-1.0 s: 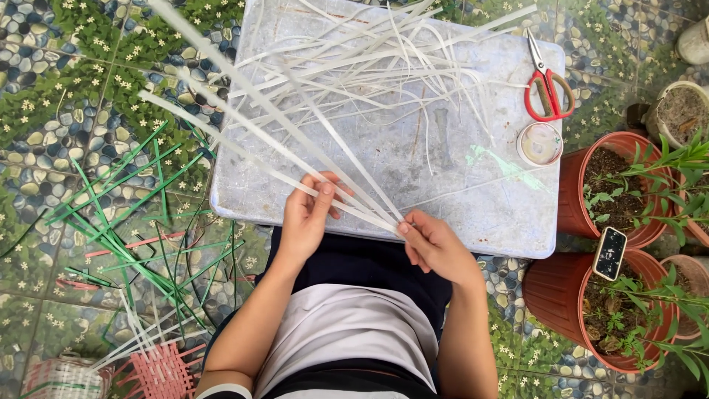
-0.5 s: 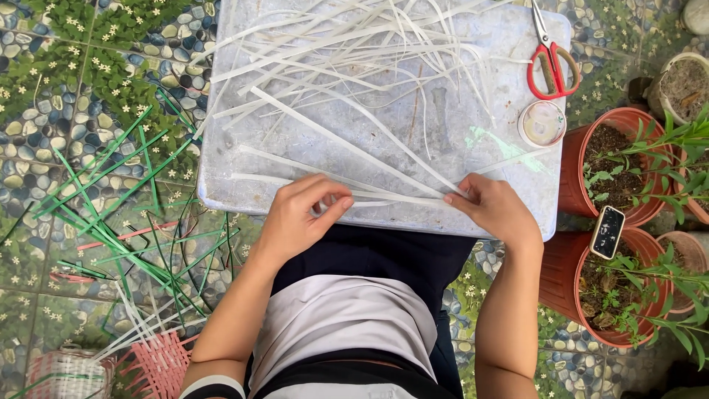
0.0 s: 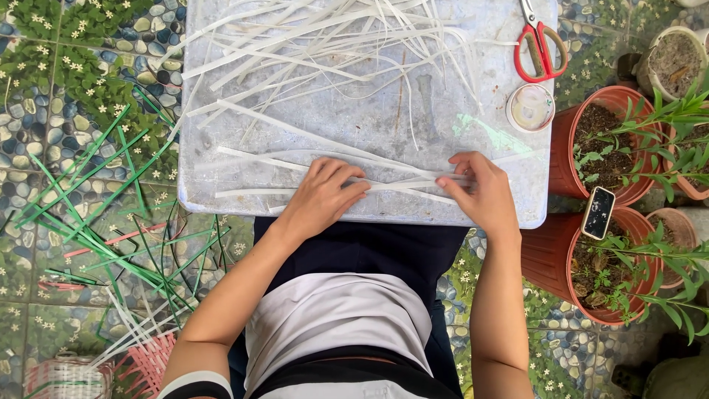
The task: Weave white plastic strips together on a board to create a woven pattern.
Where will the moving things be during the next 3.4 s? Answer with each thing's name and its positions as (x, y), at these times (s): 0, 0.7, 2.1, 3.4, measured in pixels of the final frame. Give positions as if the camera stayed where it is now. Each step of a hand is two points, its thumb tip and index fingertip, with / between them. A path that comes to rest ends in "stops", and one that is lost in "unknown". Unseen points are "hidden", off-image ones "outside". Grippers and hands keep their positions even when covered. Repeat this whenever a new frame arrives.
bunch of white plastic strips: (343, 158) (428, 129) (354, 149) (371, 111)
left hand: (364, 191)/(369, 188) (344, 184)/(339, 178) (325, 177)/(330, 170) (333, 170)/(349, 159)
right hand: (439, 181)/(453, 164) (501, 182)/(495, 182) (449, 148)/(446, 143) (460, 129)/(455, 127)

